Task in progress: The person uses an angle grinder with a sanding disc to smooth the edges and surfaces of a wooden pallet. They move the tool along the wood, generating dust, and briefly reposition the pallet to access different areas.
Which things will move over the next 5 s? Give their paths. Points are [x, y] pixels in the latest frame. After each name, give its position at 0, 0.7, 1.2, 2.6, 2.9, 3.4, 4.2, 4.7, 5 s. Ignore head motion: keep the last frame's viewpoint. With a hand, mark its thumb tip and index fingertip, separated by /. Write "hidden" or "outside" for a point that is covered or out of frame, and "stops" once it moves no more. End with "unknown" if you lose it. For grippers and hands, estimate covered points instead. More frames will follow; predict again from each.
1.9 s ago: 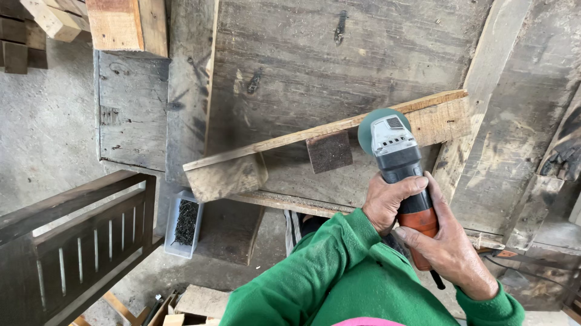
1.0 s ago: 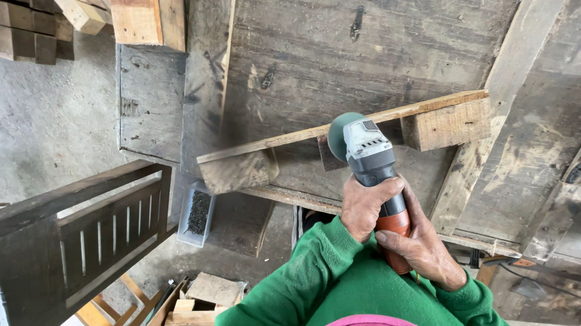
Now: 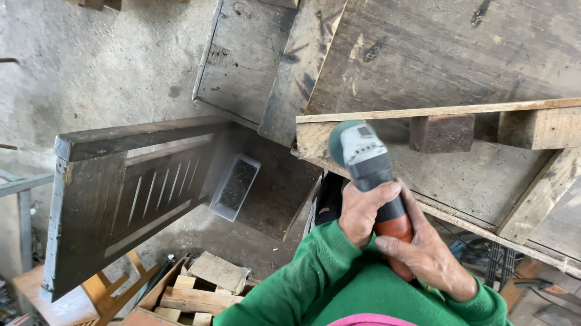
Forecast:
angle grinder with green sanding disc: [373, 177] [374, 174] [382, 193] [372, 180] [358, 175] [342, 173] [333, 171] [366, 172] [384, 174]
left hand: [394, 188]/[396, 183] [392, 188]/[394, 183] [400, 196]/[400, 188] [391, 187]/[392, 181] [375, 181]/[377, 176] [358, 180]/[361, 175] [349, 177]/[352, 172] [384, 182]/[386, 178] [404, 188]/[405, 181]
right hand: [378, 240]/[397, 184] [379, 239]/[402, 189] [388, 251]/[411, 198] [378, 243]/[398, 190] [367, 236]/[384, 180] [354, 234]/[370, 179] [345, 229]/[357, 173] [374, 235]/[395, 177] [386, 236]/[415, 187]

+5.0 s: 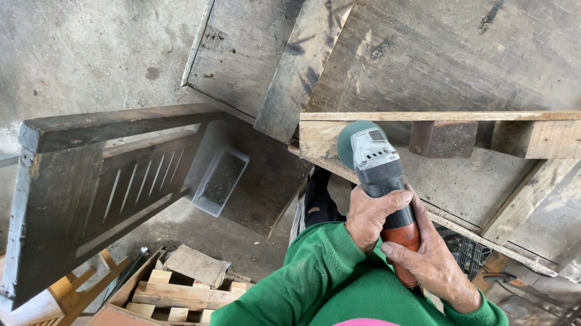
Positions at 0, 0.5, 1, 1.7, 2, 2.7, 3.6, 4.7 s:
angle grinder with green sanding disc: [383, 181] [346, 179] [332, 195] [332, 205] [315, 185] [317, 208] [355, 214] [363, 208]
left hand: [407, 197]/[406, 190] [365, 190]/[365, 184] [349, 205]/[349, 198] [349, 217]/[352, 209] [332, 195]/[335, 186] [332, 219]/[337, 210] [374, 229]/[372, 218] [384, 223]/[382, 214]
right hand: [383, 244]/[410, 194] [353, 243]/[372, 186] [342, 258]/[357, 198] [343, 267]/[357, 204] [328, 249]/[340, 186] [335, 268]/[342, 204] [366, 274]/[378, 212] [367, 271]/[386, 209]

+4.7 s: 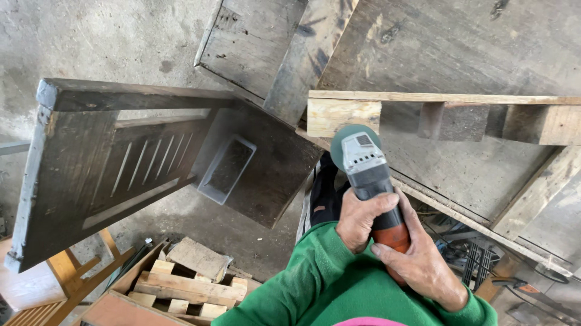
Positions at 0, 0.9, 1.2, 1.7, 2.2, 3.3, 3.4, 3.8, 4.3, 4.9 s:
angle grinder with green sanding disc: [372, 184] [360, 187] [370, 188] [397, 191] [337, 161] [371, 175] [375, 176] [395, 178] [355, 156] [369, 166]
left hand: [393, 196]/[392, 189] [379, 197]/[376, 191] [389, 200]/[386, 189] [417, 209]/[413, 194] [354, 169]/[358, 165] [391, 184]/[389, 179] [394, 186]/[392, 180] [417, 191]/[413, 184] [374, 166]/[378, 163] [390, 176]/[389, 172]
right hand: [374, 247]/[395, 188] [364, 245]/[384, 190] [371, 248]/[394, 193] [387, 251]/[422, 202] [347, 225]/[368, 173] [373, 236]/[398, 183] [377, 238]/[402, 186] [390, 242]/[420, 194] [358, 220]/[380, 170] [373, 228]/[396, 178]

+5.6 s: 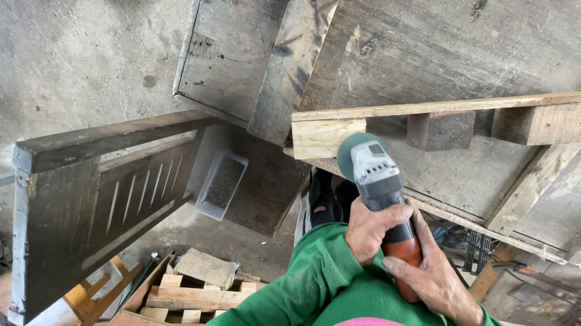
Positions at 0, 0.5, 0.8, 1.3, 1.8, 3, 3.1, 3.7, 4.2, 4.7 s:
angle grinder with green sanding disc: [383, 196] [384, 193] [385, 203] [372, 178] [371, 191] [375, 184] [380, 184] [349, 196] [354, 202] [376, 204]
left hand: [408, 209]/[406, 200] [410, 211]/[409, 202] [410, 214]/[409, 206] [395, 201]/[396, 195] [393, 197]/[393, 191] [396, 194]/[396, 187] [402, 201]/[400, 193] [368, 207]/[370, 199] [374, 215]/[375, 207] [399, 219]/[396, 209]
right hand: [388, 259]/[410, 202] [388, 260]/[407, 207] [385, 262]/[407, 208] [377, 248]/[396, 194] [376, 250]/[396, 192] [383, 245]/[404, 191] [386, 250]/[407, 196] [361, 260]/[375, 196] [364, 266]/[375, 202] [380, 267]/[400, 205]

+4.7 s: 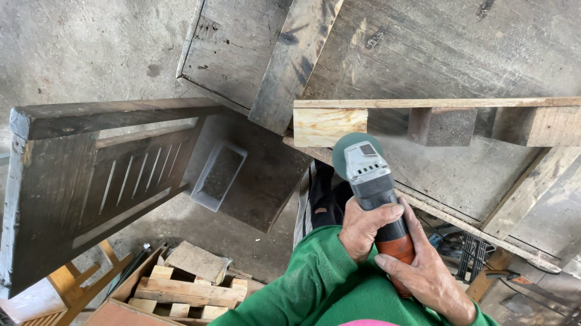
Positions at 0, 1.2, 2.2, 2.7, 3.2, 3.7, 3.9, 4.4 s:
angle grinder with green sanding disc: [376, 194] [365, 186] [310, 165] [327, 151] [400, 155] [450, 160] [464, 171] [429, 205]
left hand: [398, 208]/[396, 200] [384, 199]/[382, 191] [325, 176]/[334, 174] [342, 162]/[347, 160] [422, 171]/[419, 166] [475, 177]/[470, 173] [491, 189]/[485, 182] [457, 230]/[449, 214]
right hand: [378, 257]/[400, 198] [368, 247]/[391, 193] [321, 230]/[341, 171] [335, 220]/[356, 160] [392, 220]/[422, 169] [437, 226]/[474, 182] [447, 235]/[485, 191] [416, 268]/[452, 224]

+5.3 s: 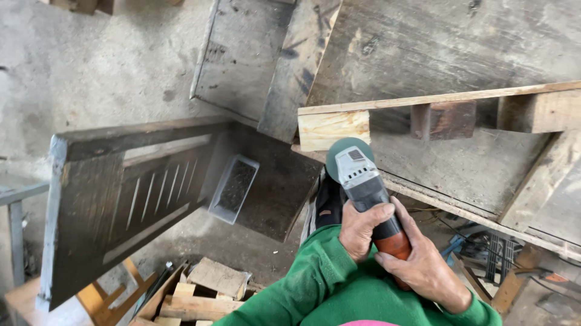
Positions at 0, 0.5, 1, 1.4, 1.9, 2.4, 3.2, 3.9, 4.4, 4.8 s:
angle grinder with green sanding disc: [368, 196] [453, 194] [476, 164] [478, 150] [487, 161] [496, 173] [493, 186] [506, 180] [480, 192] [488, 195]
left hand: [389, 207]/[388, 200] [479, 210]/[474, 207] [510, 175]/[504, 172] [514, 161]/[506, 158] [529, 174]/[520, 172] [539, 181]/[529, 177] [531, 191]/[522, 181] [541, 192]/[530, 183] [515, 204]/[501, 193] [520, 204]/[505, 194]
right hand: [376, 256]/[392, 197] [436, 253]/[476, 218] [489, 233]/[500, 177] [497, 217]/[504, 161] [506, 228]/[517, 171] [517, 238]/[524, 179] [509, 248]/[516, 185] [527, 245]/[532, 182] [499, 252]/[503, 190] [504, 253]/[505, 189]

